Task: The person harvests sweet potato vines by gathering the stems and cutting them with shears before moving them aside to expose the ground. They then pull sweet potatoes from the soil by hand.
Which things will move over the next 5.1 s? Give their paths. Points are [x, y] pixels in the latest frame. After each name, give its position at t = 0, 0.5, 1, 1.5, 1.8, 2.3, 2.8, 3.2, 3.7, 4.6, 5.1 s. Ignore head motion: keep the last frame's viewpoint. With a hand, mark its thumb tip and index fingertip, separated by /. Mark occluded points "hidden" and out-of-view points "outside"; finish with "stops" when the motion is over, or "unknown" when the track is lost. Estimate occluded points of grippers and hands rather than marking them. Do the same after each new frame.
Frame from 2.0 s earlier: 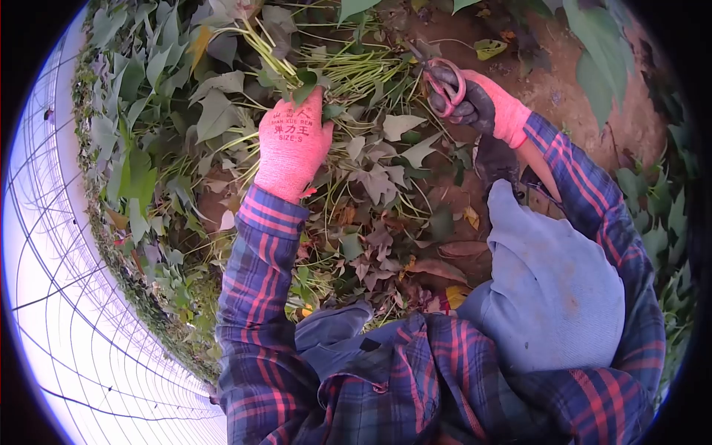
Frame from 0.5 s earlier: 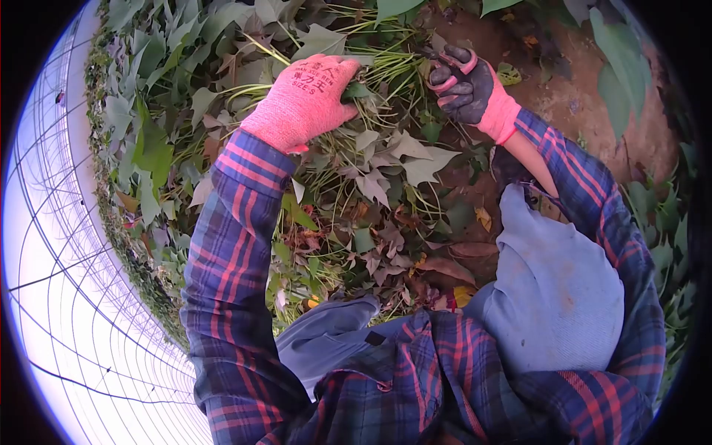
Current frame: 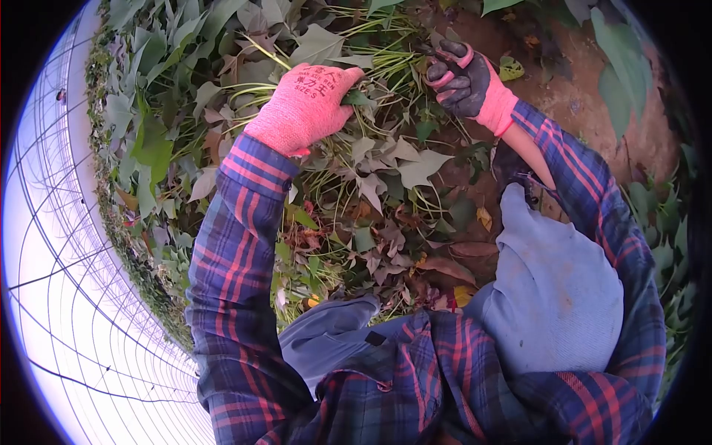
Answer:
pink-handled shears: [439, 61] [435, 66] [402, 10] [383, 20] [388, 22] outside [316, 203] [458, 70] [405, 118] [317, 158] [379, 87]
large bunch of leafy sweet potato vines: [311, 83] [301, 89] [259, 175] [240, 213] [242, 220] [260, 224] [275, 224] [190, 255] [229, 269] [226, 290] [226, 158]
left hand: [342, 107]/[354, 74] [333, 121]/[345, 85] [250, 195]/[249, 166] [242, 226]/[231, 202] [246, 230]/[237, 206] [260, 245]/[258, 219] [279, 258]/[269, 236] [165, 271]/[151, 260] [176, 275]/[171, 256] [216, 270]/[206, 251] [278, 138]/[284, 111]
right hand: [445, 44]/[438, 55] [432, 54]/[434, 70] [405, 14]/[408, 7] [388, 21]/[393, 13] [387, 23]/[398, 14] [346, 10]/[342, 2] [322, 232]/[306, 220] [455, 59]/[449, 63] [407, 124]/[405, 131] [315, 167]/[333, 160] [373, 75]/[382, 92]

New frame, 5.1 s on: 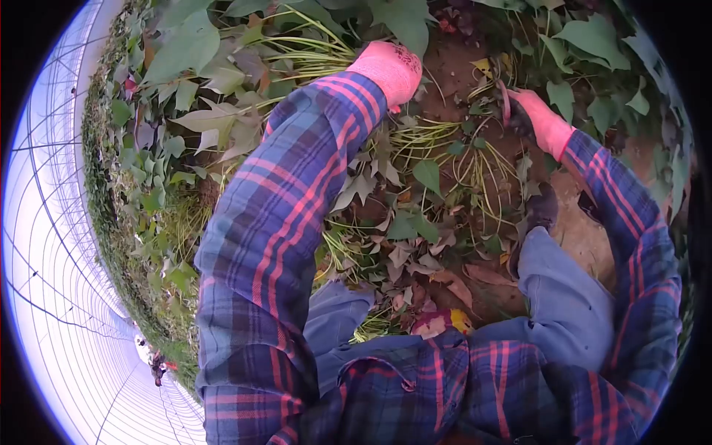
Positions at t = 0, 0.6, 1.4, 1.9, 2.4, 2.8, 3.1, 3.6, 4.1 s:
pink-handled shears: [503, 98] [467, 78] [342, 63] [426, 38] [320, 86] [308, 79] [306, 82] [315, 75] [394, 54]
large bunch of leafy sweet potato vines: [306, 67] [262, 114] [243, 145] [190, 169] [229, 118] [232, 115] [232, 113] [222, 129] [238, 139]
left hand: [391, 80]/[408, 58] [245, 89]/[235, 82] [222, 136]/[222, 107] [232, 150]/[233, 131] [276, 106]/[281, 89] [278, 94]/[283, 84] [280, 92]/[281, 82] [260, 109]/[257, 89] [231, 135]/[220, 115]
right hand: [504, 85]/[504, 104] [468, 72]/[461, 78] [347, 66]/[355, 57] [425, 27]/[420, 38] [320, 77]/[321, 93] [303, 66]/[307, 80] [302, 75]/[304, 87] [316, 47]/[313, 60] [383, 37]/[374, 45]

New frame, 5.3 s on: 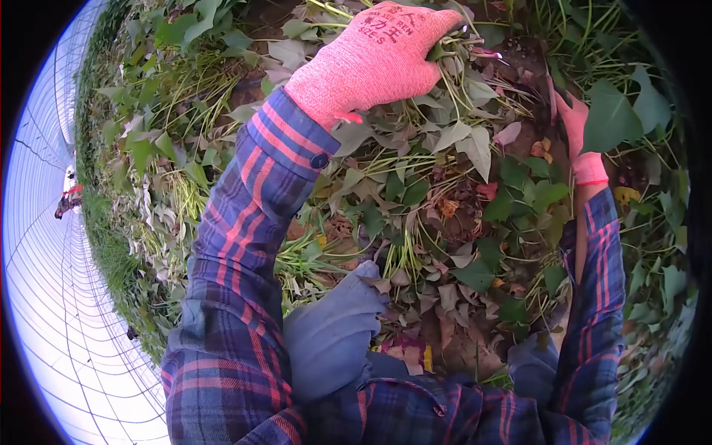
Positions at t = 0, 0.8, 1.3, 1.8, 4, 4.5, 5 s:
pink-handled shears: [552, 95] [542, 89] [561, 110] [556, 94] hidden hidden hidden
large bunch of leafy sweet potato vines: [439, 72] [442, 94] [442, 93] [446, 98] outside [272, 431] [148, 315]
left hand: [434, 52]/[455, 15] [430, 64]/[450, 29] [425, 64]/[448, 31] [432, 70]/[455, 34] unknown
right hand: [551, 92]/[549, 91] [534, 74]/[540, 93] [540, 81]/[543, 77] [543, 76]/[546, 75] unknown

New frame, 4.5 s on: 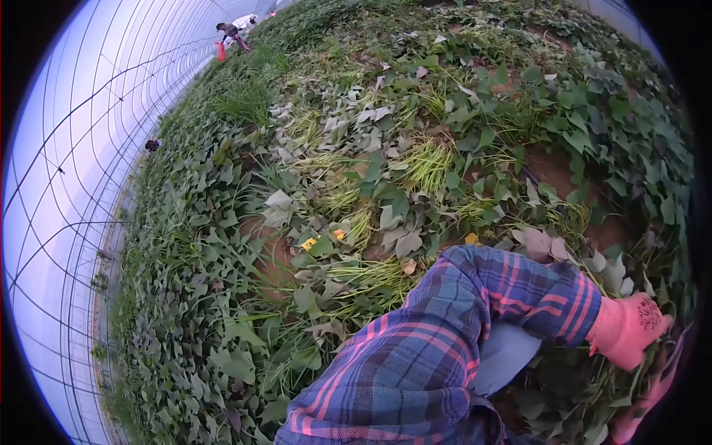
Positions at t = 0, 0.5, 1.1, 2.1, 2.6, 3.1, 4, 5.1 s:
pink-handled shears: hidden hidden [651, 367] [622, 359] [610, 353] [628, 348] [634, 341] [639, 313]
large bunch of leafy sweet potato vines: [612, 289] [540, 199] [484, 232] [496, 222] stops
left hand: [630, 357]/[650, 322] [497, 164]/[498, 139] [509, 211]/[508, 200] [512, 218]/[500, 190] [507, 233]/[500, 209] [513, 218]/[504, 204] [635, 305]/[630, 303] [629, 297]/[625, 296]

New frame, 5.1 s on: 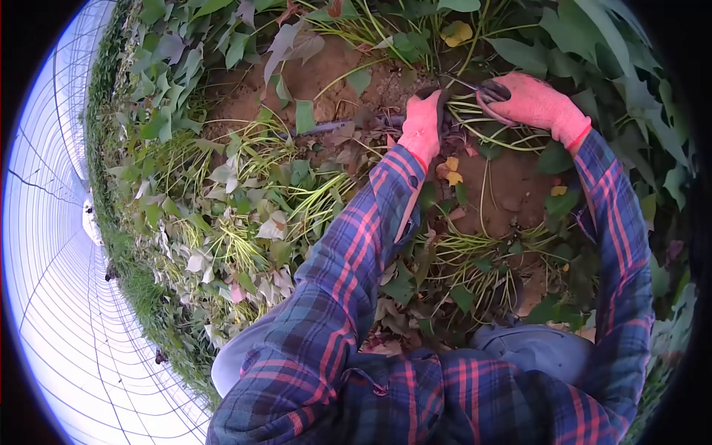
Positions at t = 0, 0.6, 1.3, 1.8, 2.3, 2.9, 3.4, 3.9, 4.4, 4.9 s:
pink-handled shears: [483, 93] [472, 96] [475, 97] [467, 105] [494, 86] [477, 97] [467, 87] [469, 100] [482, 93] [434, 108]
small bunch of long vine stems: [484, 120] [485, 125] [484, 126] [478, 132] [350, 151] [330, 92] [330, 92] [330, 92] [330, 92] hidden
small bunch of leafy vine stems: hidden hidden hidden hidden [408, 27] [408, 27] [424, 26] [406, 26] [297, 7] [207, 99]
left hand: [440, 89]/[438, 90] [444, 95]/[445, 91] [441, 96]/[442, 92] [437, 98]/[441, 94] [231, 172]/[219, 144] [398, 94]/[402, 69] [434, 69]/[449, 56] [424, 76]/[434, 57] [262, 50]/[267, 39] [135, 130]/[129, 97]
right hand: [489, 102]/[497, 99] [462, 95]/[477, 100] [477, 103]/[489, 102] [469, 106]/[479, 108] [495, 89]/[488, 87] [479, 110]/[491, 102] [468, 95]/[489, 95] [471, 105]/[487, 97] [482, 103]/[489, 100] [437, 115]/[438, 112]

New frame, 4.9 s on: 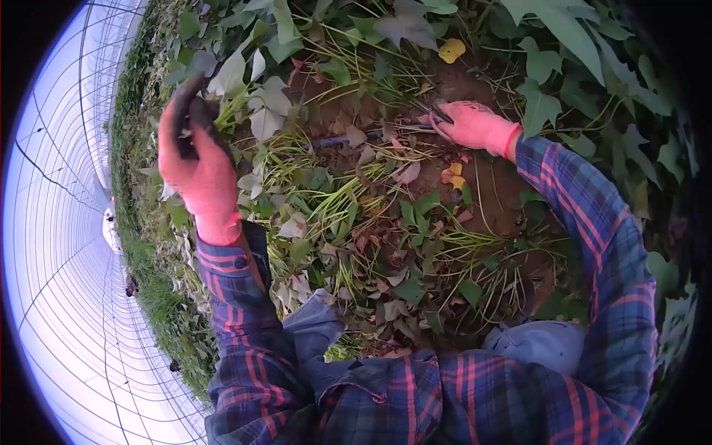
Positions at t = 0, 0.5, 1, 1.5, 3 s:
pink-handled shears: [435, 116] [456, 94] [449, 90] [446, 85] [557, 104]
bunch of green vine stems: [373, 72] [335, 55] [333, 59] [332, 57] [414, 148]
left hand: [193, 107]/[190, 83] [398, 61]/[405, 54] [406, 59]/[402, 50] [407, 60]/[403, 50] [506, 223]/[516, 195]
right hand: [438, 121]/[440, 120] [458, 105]/[466, 98] [455, 94]/[463, 80] [452, 88]/[462, 80] [559, 94]/[559, 97]

